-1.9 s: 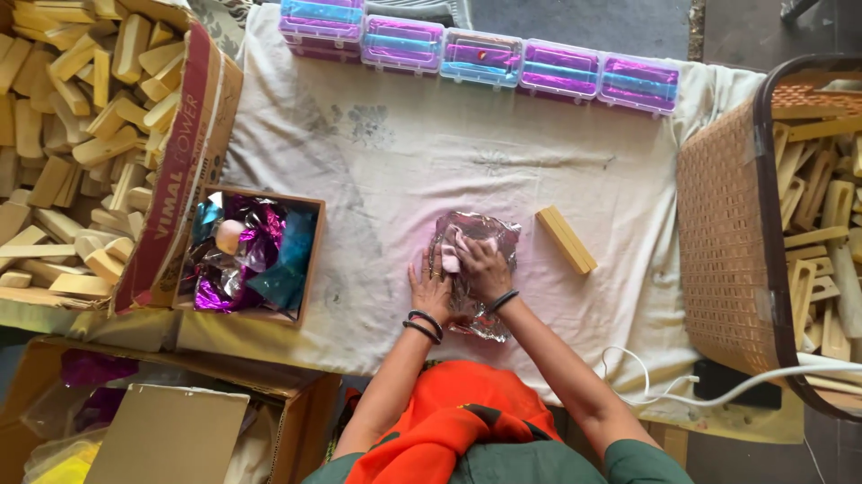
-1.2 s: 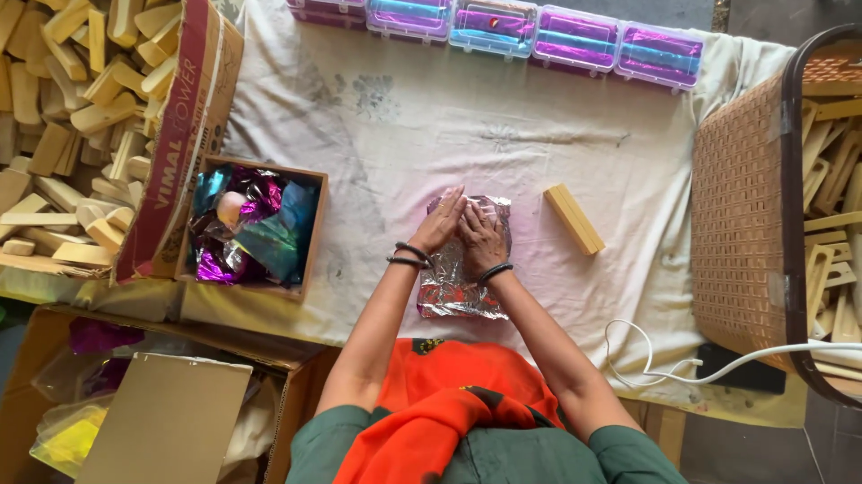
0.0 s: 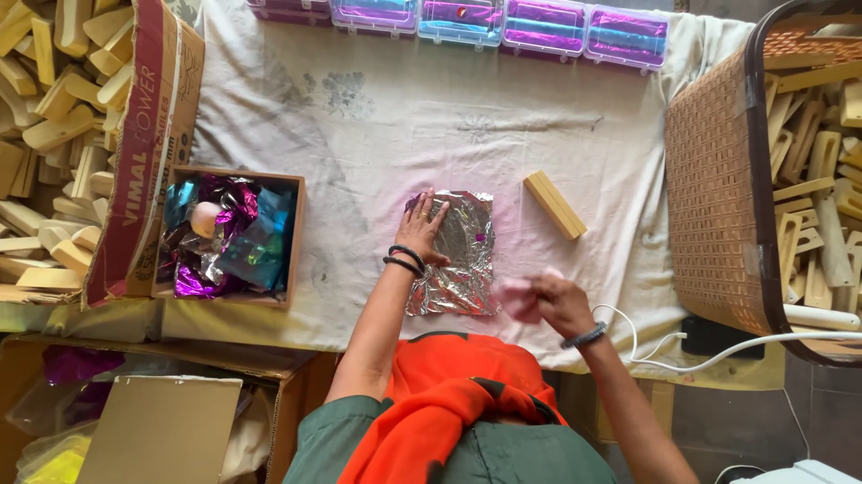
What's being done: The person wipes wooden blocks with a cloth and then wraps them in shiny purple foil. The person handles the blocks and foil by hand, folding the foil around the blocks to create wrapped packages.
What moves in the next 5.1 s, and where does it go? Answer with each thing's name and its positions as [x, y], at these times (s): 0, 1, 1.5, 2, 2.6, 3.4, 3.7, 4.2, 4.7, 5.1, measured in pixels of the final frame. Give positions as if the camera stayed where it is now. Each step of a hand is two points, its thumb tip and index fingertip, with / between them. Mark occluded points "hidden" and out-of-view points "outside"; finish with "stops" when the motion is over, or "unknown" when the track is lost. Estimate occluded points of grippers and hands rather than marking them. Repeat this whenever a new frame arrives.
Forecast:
pink cloth: [523, 297] [462, 217] [431, 258] [526, 305] [614, 284] stops
wooden block: [555, 204] [555, 204] [555, 204] [555, 204] [555, 204] [552, 203] [552, 202] [547, 201] [476, 206] [459, 216]
left hand: [449, 266]/[449, 201] [445, 254]/[440, 198] [426, 196]/[421, 185] [443, 251]/[436, 194] [446, 253]/[443, 200] [475, 278]/[467, 225] [475, 277]/[467, 225] [476, 276]/[467, 224] [475, 277]/[466, 224] [472, 279]/[461, 227]
right hand: [540, 303]/[521, 286] [465, 227]/[462, 206] [430, 279]/[407, 251] [527, 297]/[517, 288] [478, 237]/[479, 214] [546, 217]/[562, 194] [548, 216]/[559, 202] [545, 212]/[554, 191] [484, 217]/[486, 198] [468, 227]/[460, 204]

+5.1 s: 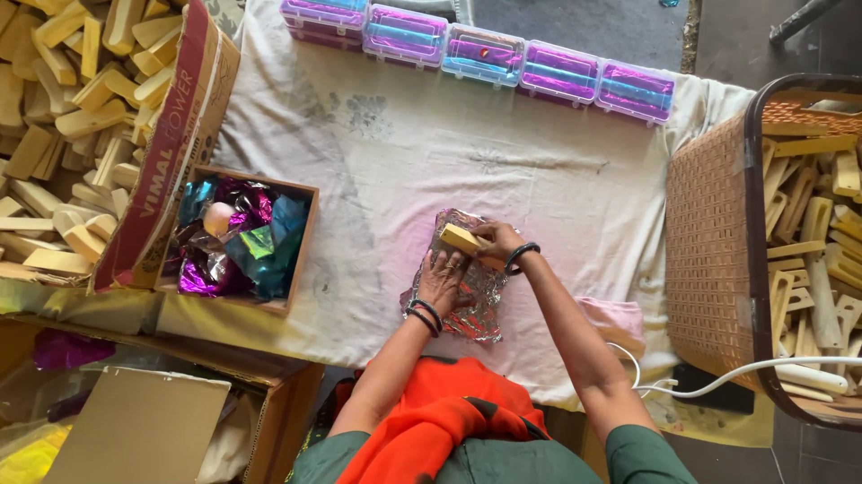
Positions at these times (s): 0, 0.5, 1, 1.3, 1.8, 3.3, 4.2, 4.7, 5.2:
left hand: [474, 305]/[468, 254] [473, 303]/[465, 256] [472, 303]/[465, 254] [473, 304]/[465, 255] [473, 302]/[463, 256] [452, 235]/[456, 213] [457, 248]/[463, 239] stops
right hand: [475, 254]/[469, 231] [478, 243]/[467, 219] [480, 242]/[471, 218] [476, 242]/[469, 221] [471, 248]/[465, 224] [487, 253]/[488, 247] [494, 257]/[497, 242] [515, 248]/[518, 233] [523, 259]/[522, 259]

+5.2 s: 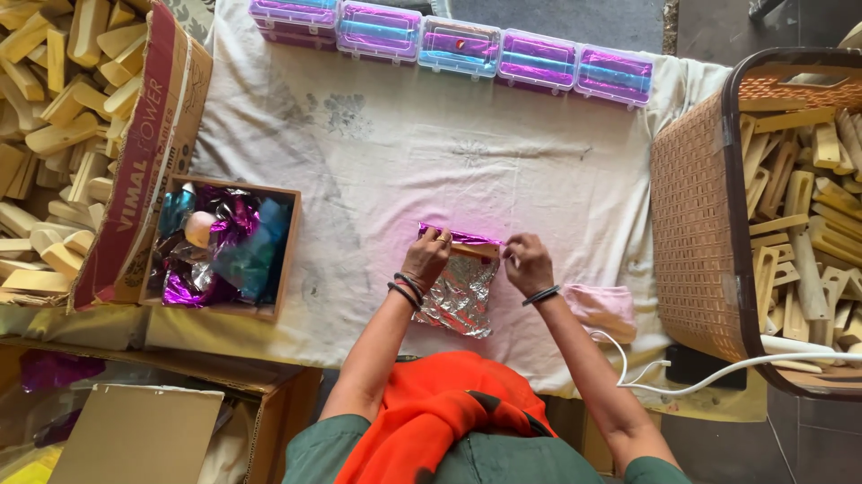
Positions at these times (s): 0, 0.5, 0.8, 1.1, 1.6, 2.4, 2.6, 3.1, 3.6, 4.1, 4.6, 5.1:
left hand: [446, 242]/[445, 234] [444, 245]/[446, 236] [443, 245]/[446, 234] [443, 244]/[445, 233] [438, 255]/[443, 241] [440, 286]/[435, 263] [436, 282]/[431, 270] [434, 242]/[436, 222] [430, 235]/[434, 226] [430, 248]/[427, 218] [421, 253]/[420, 213] [429, 242]/[436, 237]
right hand: [510, 252]/[508, 252] [486, 245]/[491, 240] [489, 232]/[492, 230] [484, 239]/[487, 235] [479, 249]/[482, 234] [478, 255]/[477, 235] [477, 255]/[477, 234] [479, 254]/[479, 236] [477, 262]/[485, 234] [472, 254]/[476, 234] [470, 262]/[473, 240] [474, 249]/[474, 243]

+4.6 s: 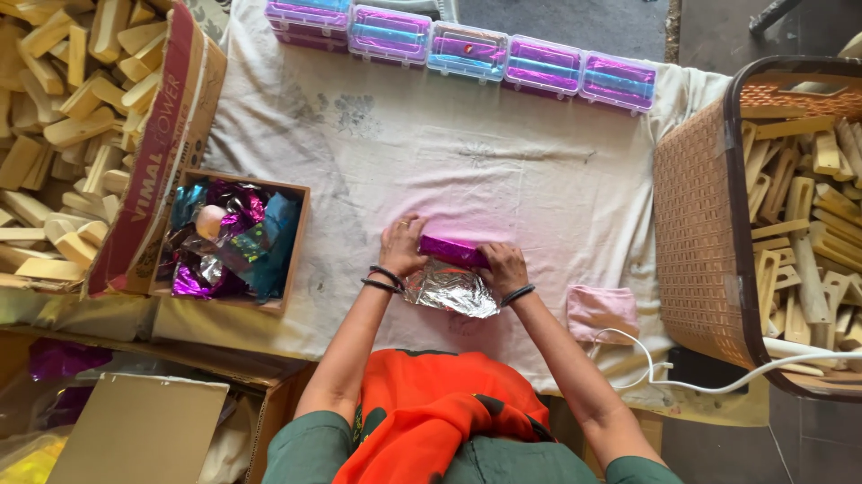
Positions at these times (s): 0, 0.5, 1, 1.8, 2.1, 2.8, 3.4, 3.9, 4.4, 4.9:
purple and silver foil sheet: [453, 276] [458, 281] [462, 282] [448, 271] [447, 273] [457, 278] [443, 270] [444, 267] [463, 269] [470, 272]
left hand: [427, 259]/[427, 218] [435, 248]/[442, 242] [435, 258]/[443, 249] [455, 322]/[452, 295] [451, 321]/[452, 294] [436, 265]/[442, 258] [414, 273]/[407, 246] [397, 256]/[394, 255] [449, 264]/[449, 246] [446, 264]/[445, 254]
right hand: [475, 268]/[479, 246] [480, 256]/[480, 250] [477, 270]/[482, 254] [472, 275]/[482, 254] [474, 280]/[480, 260] [471, 288]/[480, 272] [475, 276]/[467, 251] [479, 277]/[471, 252] [484, 278]/[475, 251] [494, 269]/[493, 261]

